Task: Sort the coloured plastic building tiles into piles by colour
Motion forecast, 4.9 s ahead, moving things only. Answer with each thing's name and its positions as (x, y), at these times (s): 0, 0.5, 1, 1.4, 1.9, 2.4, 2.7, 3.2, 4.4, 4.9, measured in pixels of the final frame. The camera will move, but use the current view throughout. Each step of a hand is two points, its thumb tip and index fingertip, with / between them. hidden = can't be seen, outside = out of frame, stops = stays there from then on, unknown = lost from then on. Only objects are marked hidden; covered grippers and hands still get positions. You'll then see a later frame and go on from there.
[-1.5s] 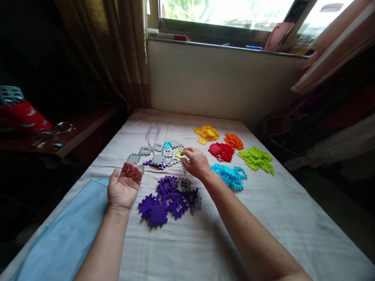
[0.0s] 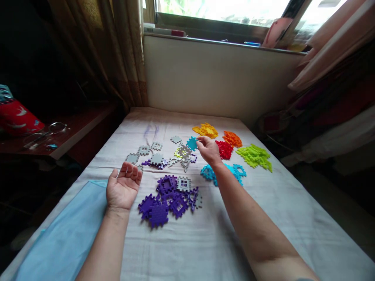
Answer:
solid light blue tile: (192, 144) (211, 155) (218, 166) hidden hidden hidden hidden hidden hidden hidden
pile of light blue tiles: (224, 174) (224, 174) (224, 174) (224, 174) (232, 174) (252, 181) (263, 184) (259, 183) stops
lime green frame tile: (181, 153) (181, 153) (181, 153) (181, 153) (181, 153) (181, 153) (181, 153) (181, 153) (179, 151) (225, 144)
pile of purple tiles: (168, 200) (168, 200) (168, 200) (168, 200) (168, 200) (168, 200) (168, 200) (165, 201) (168, 179) (168, 179)
solid purple tile: (158, 215) (158, 215) (158, 215) (158, 215) (158, 215) (158, 215) (158, 215) (154, 211) (153, 190) (153, 190)
small grey tile: hidden (206, 166) (206, 166) (206, 165) (194, 170) (181, 175) (181, 175) hidden hidden hidden
left hand: (117, 168)/(124, 164) (137, 166)/(140, 163) (133, 166)/(136, 164) (132, 167)/(137, 163) (133, 167)/(137, 163) (133, 167)/(138, 163) (133, 167)/(138, 163) (130, 166)/(136, 164) (135, 166)/(139, 165) (134, 165)/(138, 164)
right hand: (197, 142)/(195, 140) (217, 154)/(215, 152) (223, 161)/(222, 157) (204, 164)/(203, 165) (196, 169)/(201, 163) (220, 171)/(223, 168) (232, 171)/(235, 168) (157, 226)/(158, 188) (183, 153)/(181, 152) (226, 149)/(226, 148)

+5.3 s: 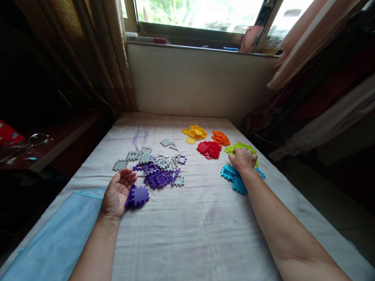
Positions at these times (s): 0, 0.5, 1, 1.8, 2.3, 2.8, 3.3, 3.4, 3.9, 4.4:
purple open frame tile: (181, 160) (182, 161) (186, 166) (198, 169) (198, 169) hidden hidden hidden hidden hidden
small purple tile: hidden hidden hidden (169, 180) (170, 181) (199, 166) (194, 170) (194, 170) (194, 170) hidden
purple lattice tile: hidden hidden hidden hidden hidden (158, 187) (158, 187) (158, 187) (162, 186) (191, 168)
left hand: (120, 172)/(125, 171) (120, 172)/(125, 170) (120, 173)/(124, 171) (121, 173)/(126, 171) (120, 173)/(126, 171) (121, 172)/(125, 171) (122, 173)/(127, 171) (124, 173)/(129, 171) (133, 173)/(138, 172) (132, 173)/(138, 172)
right hand: (230, 154)/(232, 153) (181, 164)/(181, 157) (186, 168)/(188, 164) (167, 188)/(170, 174) (165, 193)/(169, 175) (195, 168)/(204, 161) (186, 172)/(187, 164) (172, 183)/(170, 173) (161, 195)/(161, 181) (190, 170)/(193, 167)

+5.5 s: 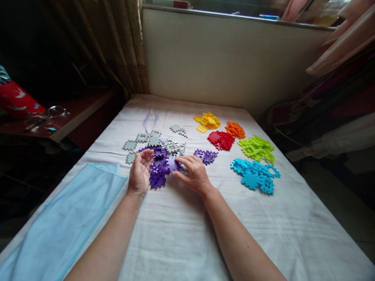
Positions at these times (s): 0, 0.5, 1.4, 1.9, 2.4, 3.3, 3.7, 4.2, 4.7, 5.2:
solid purple tile: (174, 165) (208, 155) (207, 153) hidden hidden hidden hidden hidden hidden hidden
purple cut-out tile: hidden (167, 166) (171, 165) (205, 152) (208, 152) hidden hidden hidden hidden hidden
purple window tile: hidden hidden hidden (184, 164) (184, 164) (175, 174) (177, 165) (218, 160) (216, 161) (216, 161)
grey window tile: (185, 166) (185, 166) (185, 166) (185, 166) (197, 166) (182, 186) (176, 194) stops
left hand: (137, 152)/(148, 151) (140, 152)/(150, 151) (139, 152)/(150, 152) (140, 151)/(150, 152) (140, 152)/(151, 152) (141, 151)/(151, 152) (142, 151)/(151, 152) (144, 151)/(152, 152) (142, 152)/(153, 152) (145, 153)/(156, 152)
right hand: (173, 171)/(175, 160) (206, 154)/(209, 149) (170, 173)/(173, 163) (207, 155)/(210, 151) (200, 160)/(199, 159) (173, 180)/(179, 173) (172, 173)/(179, 167) (214, 161)/(221, 161) (180, 173)/(181, 165) (168, 180)/(165, 174)

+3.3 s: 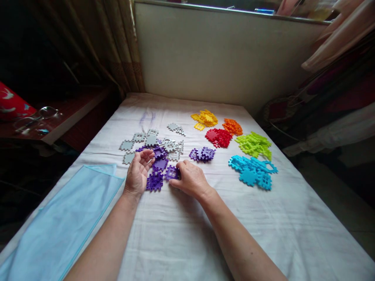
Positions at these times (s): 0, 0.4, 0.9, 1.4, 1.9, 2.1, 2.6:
purple window tile: (172, 173) (174, 164) (216, 158) (213, 159) (213, 159) (213, 159) hidden
grey window tile: (181, 183) (173, 194) stops
purple patterned tile: (155, 181) (155, 181) (155, 181) (155, 181) (160, 181) (164, 167) (203, 158)
right hand: (171, 180)/(177, 172) (170, 172)/(176, 166) (212, 160)/(218, 159) (177, 172)/(179, 164) (165, 179)/(162, 173) (173, 169)/(169, 167) (210, 162)/(203, 162)

